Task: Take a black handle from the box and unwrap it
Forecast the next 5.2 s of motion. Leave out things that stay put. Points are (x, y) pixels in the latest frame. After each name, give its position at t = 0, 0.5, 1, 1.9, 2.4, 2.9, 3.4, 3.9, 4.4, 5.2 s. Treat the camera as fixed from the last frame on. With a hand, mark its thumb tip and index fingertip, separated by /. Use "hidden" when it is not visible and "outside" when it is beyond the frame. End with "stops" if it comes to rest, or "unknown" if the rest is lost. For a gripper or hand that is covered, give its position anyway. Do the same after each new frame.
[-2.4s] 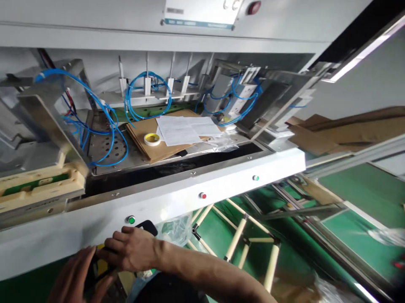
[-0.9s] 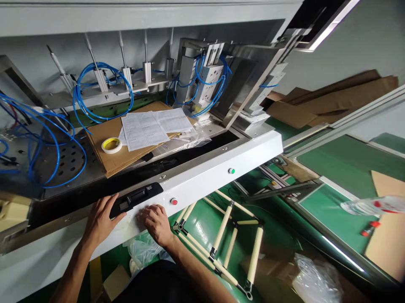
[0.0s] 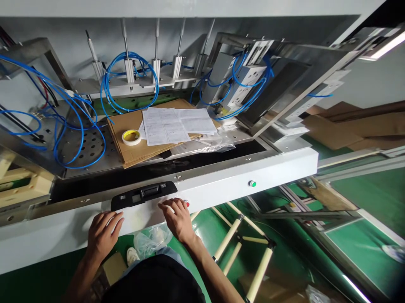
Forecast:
left hand: (120, 216)/(123, 213) (126, 214)/(122, 213) (114, 213)/(118, 214) (110, 213)/(110, 216) (114, 213)/(112, 213) (116, 210)/(112, 209) (115, 205)/(114, 206) (112, 201)/(115, 206) (111, 197)/(115, 195) (140, 202)/(139, 187)
right hand: (164, 208)/(157, 203) (170, 201)/(161, 194) (174, 198)/(167, 194) (174, 196)/(168, 194) (174, 196)/(168, 193) (176, 194)/(170, 192) (176, 189)/(170, 187) (173, 186)/(169, 187) (168, 183)/(166, 179) (161, 195)/(160, 186)

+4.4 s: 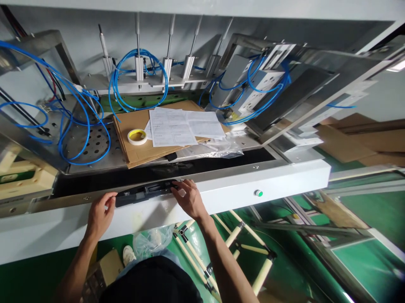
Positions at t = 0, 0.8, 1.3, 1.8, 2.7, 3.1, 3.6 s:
black plastic handle: (146, 192) (153, 194) (147, 200) (143, 200) (138, 196) (140, 198) (140, 199)
left hand: (113, 197)/(116, 195) (142, 204)/(141, 188) (138, 208)/(141, 194) (136, 203)/(140, 196) (133, 198)/(135, 195) (134, 195)/(137, 193) (132, 204)/(135, 196)
right hand: (172, 186)/(170, 182) (164, 198)/(164, 189) (149, 207)/(140, 194) (146, 205)/(139, 189) unknown

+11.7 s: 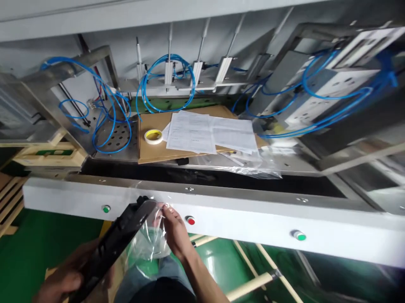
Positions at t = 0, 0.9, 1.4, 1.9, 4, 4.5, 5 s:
black plastic handle: hidden (134, 188) (138, 181) (108, 153) hidden (48, 143) (42, 146)
clear plastic wrapper: (151, 231) (158, 198) (169, 190) (172, 179) hidden hidden (169, 177)
right hand: (163, 203)/(155, 204) (152, 183)/(153, 186) (152, 185)/(154, 182) (147, 191)/(156, 181) unknown

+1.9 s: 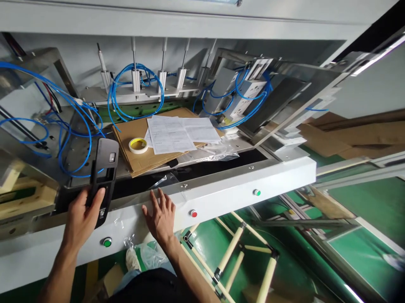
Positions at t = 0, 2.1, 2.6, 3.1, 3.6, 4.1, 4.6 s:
black plastic handle: (103, 179) hidden outside outside hidden hidden hidden

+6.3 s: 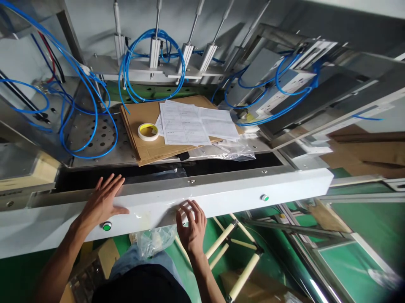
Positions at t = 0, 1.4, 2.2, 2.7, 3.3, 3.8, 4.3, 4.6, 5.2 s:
black handle in plastic wrap: hidden hidden (81, 289) (90, 284) (98, 280) outside outside outside outside
left hand: (126, 206)/(123, 178) outside outside unknown

